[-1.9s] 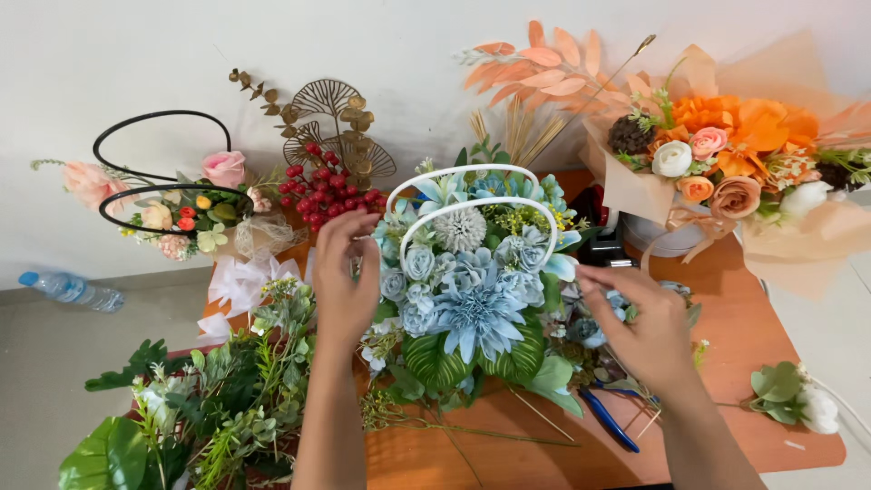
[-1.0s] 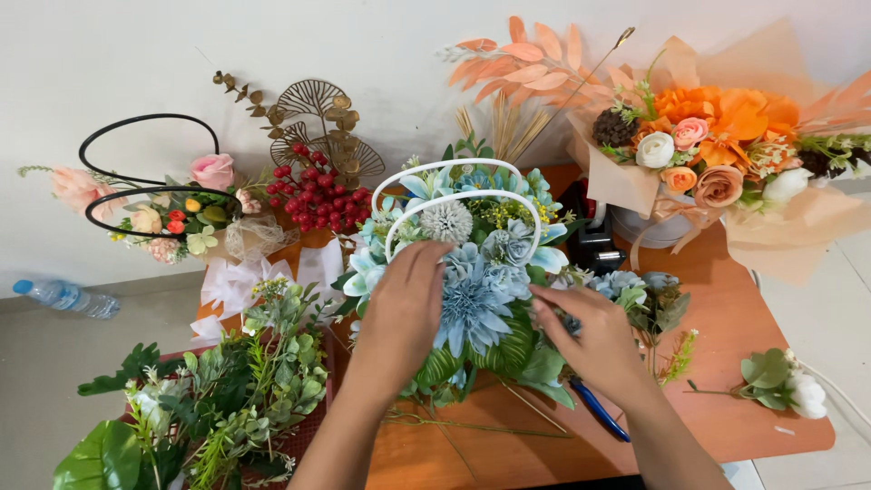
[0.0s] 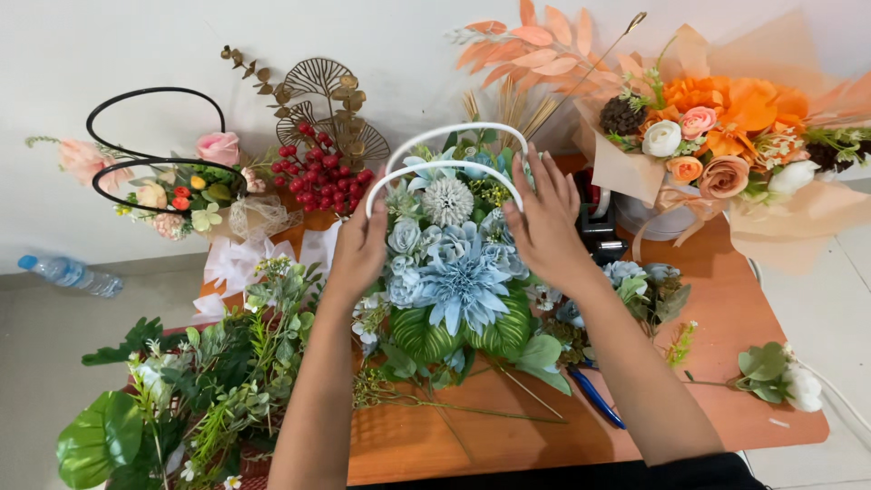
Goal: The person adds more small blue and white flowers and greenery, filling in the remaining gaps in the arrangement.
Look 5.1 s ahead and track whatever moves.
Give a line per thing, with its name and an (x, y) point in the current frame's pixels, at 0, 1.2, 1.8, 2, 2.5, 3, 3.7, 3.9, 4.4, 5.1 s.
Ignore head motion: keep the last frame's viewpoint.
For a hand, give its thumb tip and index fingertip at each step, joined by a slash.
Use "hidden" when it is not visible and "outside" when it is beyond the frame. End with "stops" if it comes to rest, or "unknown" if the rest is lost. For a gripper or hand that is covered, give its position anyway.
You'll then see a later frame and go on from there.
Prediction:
yellow-green sprig with white bud: (679, 347) (679, 347) (679, 347) (679, 347) (679, 347) (679, 347) (680, 347) (676, 343) (729, 314) (484, 166)
left hand: (397, 218)/(365, 174) (481, 224)/(485, 193) (475, 202)/(490, 199) (459, 216)/(477, 218) (456, 247)/(485, 232) (382, 320)/(308, 296) (429, 375)/(382, 356) (427, 379)/(386, 357) (419, 384)/(384, 364) (411, 386)/(381, 370)
right hand: (506, 203)/(513, 156) (549, 202)/(548, 174) (553, 204)/(539, 188) (556, 212)/(541, 189) (566, 223)/(553, 189) (614, 278)/(609, 253) (650, 365)/(685, 404) (656, 364)/(662, 388) (690, 350)/(694, 349) (479, 199)/(481, 200)

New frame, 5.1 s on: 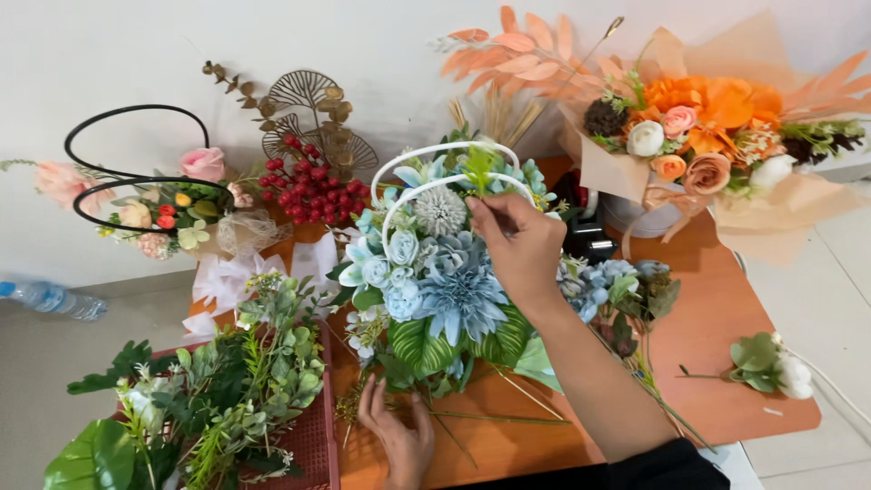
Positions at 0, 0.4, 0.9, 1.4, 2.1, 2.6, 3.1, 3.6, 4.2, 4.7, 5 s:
yellow-green sprig with white bud: (479, 174) (696, 254) (705, 315) (676, 331) stops
dusty blue flower stem with dark leaves: (619, 293) (619, 293) (619, 293) (619, 293) (620, 298) (638, 287) stops
pale leaf sprig with small blue buds: (535, 361) (535, 361) (535, 361) (535, 361) (546, 355) (544, 368) (541, 439) (526, 439) (515, 397) stops
dark green leaf sprig: hidden hidden hidden hidden hidden hidden hidden hidden (616, 318) (589, 318) (530, 316)
pale green leaf sprig: hidden hidden hidden hidden hidden hidden hidden hidden hidden (629, 338) (588, 327)
left hand: (412, 397)/(381, 381) (415, 396)/(387, 379) (453, 404)/(442, 394) (476, 415)/(471, 402) (518, 387)/(517, 361) (508, 386)/(499, 385) (515, 422)/(517, 405) (480, 406)/(495, 400) (459, 399)/(466, 381) (541, 368)/(539, 331) (528, 351)/(533, 350)
right hand: (474, 207)/(476, 207) (621, 260)/(618, 265) (695, 343)/(696, 357) (628, 378)/(642, 375) (645, 365)/(646, 365) (653, 357)/(656, 358) (623, 361)/(631, 355) (501, 353)/(503, 354) (579, 323)/(570, 318) (591, 335)/(592, 343) (587, 338)/(580, 347)

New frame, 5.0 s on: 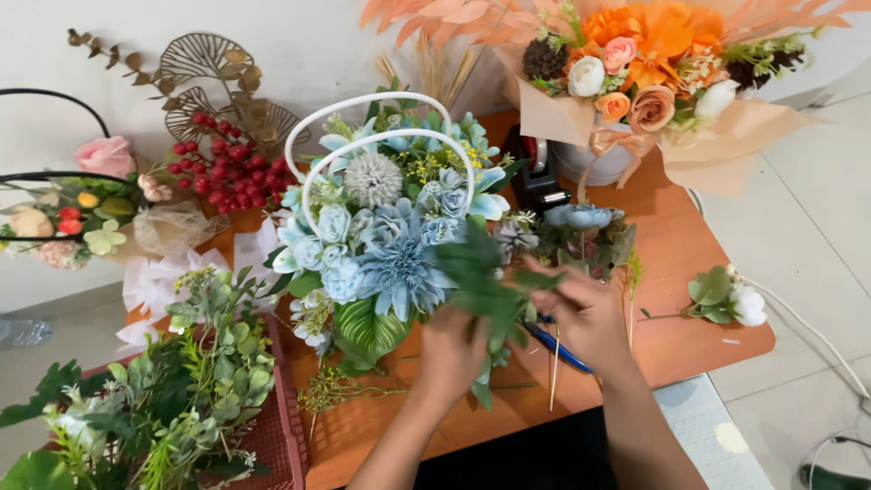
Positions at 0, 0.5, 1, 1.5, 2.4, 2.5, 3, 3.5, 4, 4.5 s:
dark green leaf sprig: (476, 279) (404, 289) (310, 359) (358, 392) (383, 351) (382, 350) (410, 331) (428, 341) (449, 344) (489, 323)
dark green leaf sprig: (48, 391) (48, 391) (48, 391) (48, 391) (48, 391) (48, 391) (48, 391) (67, 374) (92, 368) (144, 399)
pale green leaf sprig: (536, 283) (551, 266) (493, 297) stops
left hand: (479, 316)/(484, 314) (457, 333)/(467, 317) (365, 390)/(373, 395) (381, 420)/(382, 429) outside/(152, 433) outside/(154, 433) outside (31, 387)/(45, 383) (64, 371)/(91, 365) (136, 410)/(123, 376)
right hand: (535, 294)/(529, 304) (589, 334)/(568, 328) (484, 357)/(484, 323) (400, 427)/(407, 436) (409, 415)/(400, 405) (409, 416)/(399, 406) (426, 404)/(416, 393) (438, 404)/(447, 422) (454, 397)/(449, 404) (462, 378)/(446, 369)

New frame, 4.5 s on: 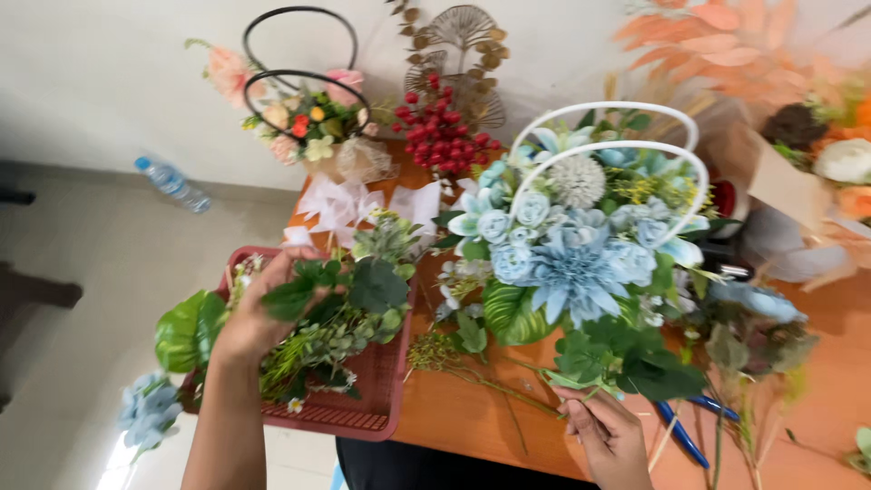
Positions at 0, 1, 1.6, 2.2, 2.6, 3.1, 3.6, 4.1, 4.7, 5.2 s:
dark green leaf sprig: (623, 359) outside (813, 155) (796, 154) (792, 157) (779, 158) (864, 141) (852, 144) (841, 142) (754, 165)
dark green leaf sprig: (333, 286) (410, 124) (391, 127) (429, 155) (438, 155) (444, 160) (405, 135) (396, 126) (400, 128) (435, 152)
left hand: (321, 292)/(322, 260) (432, 140)/(448, 152) (429, 144)/(415, 136) (467, 174)/(473, 165) (474, 179)/(465, 158) (475, 182)/(475, 162) (454, 151)/(449, 134) (440, 143)/(432, 126) (446, 145)/(439, 130) (476, 175)/(477, 167)
right hand: (576, 399)/(557, 383) (792, 190)/(793, 181) (724, 201)/(727, 191) (702, 206)/(705, 191) (702, 205)/(705, 194) (700, 206)/(704, 190) (759, 181)/(752, 173) (756, 177)/(749, 171) (746, 178)/(737, 169) (693, 198)/(692, 196)

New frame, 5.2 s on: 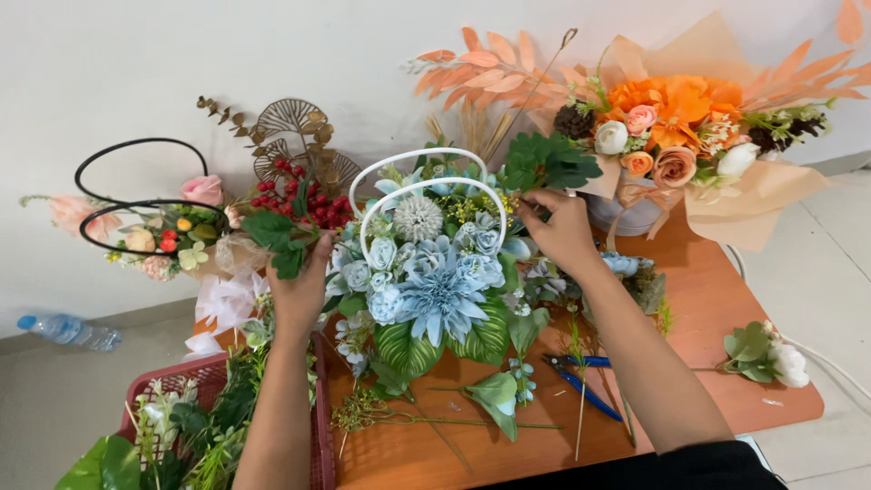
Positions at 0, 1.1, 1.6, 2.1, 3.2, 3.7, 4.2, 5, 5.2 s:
blue flower basket with white handles: (429, 269) (429, 269) (429, 269) (429, 269) (429, 269) (445, 281) (441, 293) (404, 282) (404, 282)
dark green leaf sprig: (548, 163) (678, 228) (476, 405) (260, 446) hidden hidden hidden hidden hidden
dark green leaf sprig: (280, 234) (192, 322) (429, 421) (232, 453) (203, 400) stops
left hand: (330, 240)/(328, 233) (268, 319)/(277, 319) (444, 451)/(433, 462) (233, 428)/(260, 448) (394, 232)/(346, 188) (397, 245)/(399, 245) (441, 265)/(440, 267) (392, 335)/(391, 302) (387, 332)/(390, 312)
right hand: (518, 202)/(517, 200) (588, 278)/(582, 281) (465, 440)/(458, 417) (425, 468)/(420, 440) (505, 226)/(526, 164) (489, 198)/(472, 195) (453, 184)/(443, 185) (423, 309)/(399, 302) (425, 310)/(404, 304)

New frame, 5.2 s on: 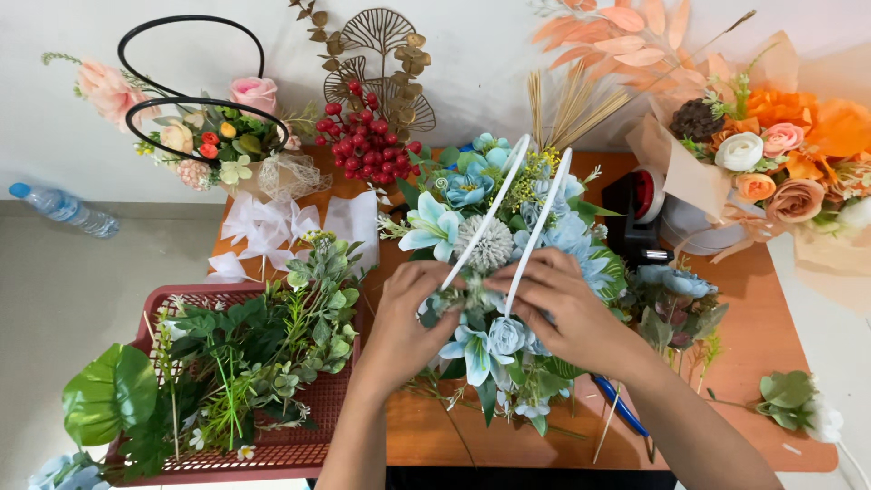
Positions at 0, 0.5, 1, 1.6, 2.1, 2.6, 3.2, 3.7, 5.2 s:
left hand: (453, 312)/(464, 292) (463, 329)/(450, 271) (475, 335)/(462, 312) (476, 313)/(465, 301) (426, 302)/(421, 260) (466, 330)/(474, 286) (463, 334)/(463, 277) (462, 332)/(462, 281) (475, 299)/(471, 261)
right hand: (507, 301)/(486, 289) (528, 304)/(519, 275) (506, 351)/(504, 324) (502, 356)/(490, 334) (528, 330)/(538, 300) (531, 314)/(521, 292) (517, 320)/(515, 288) (508, 334)/(507, 306) (592, 314)/(594, 247)

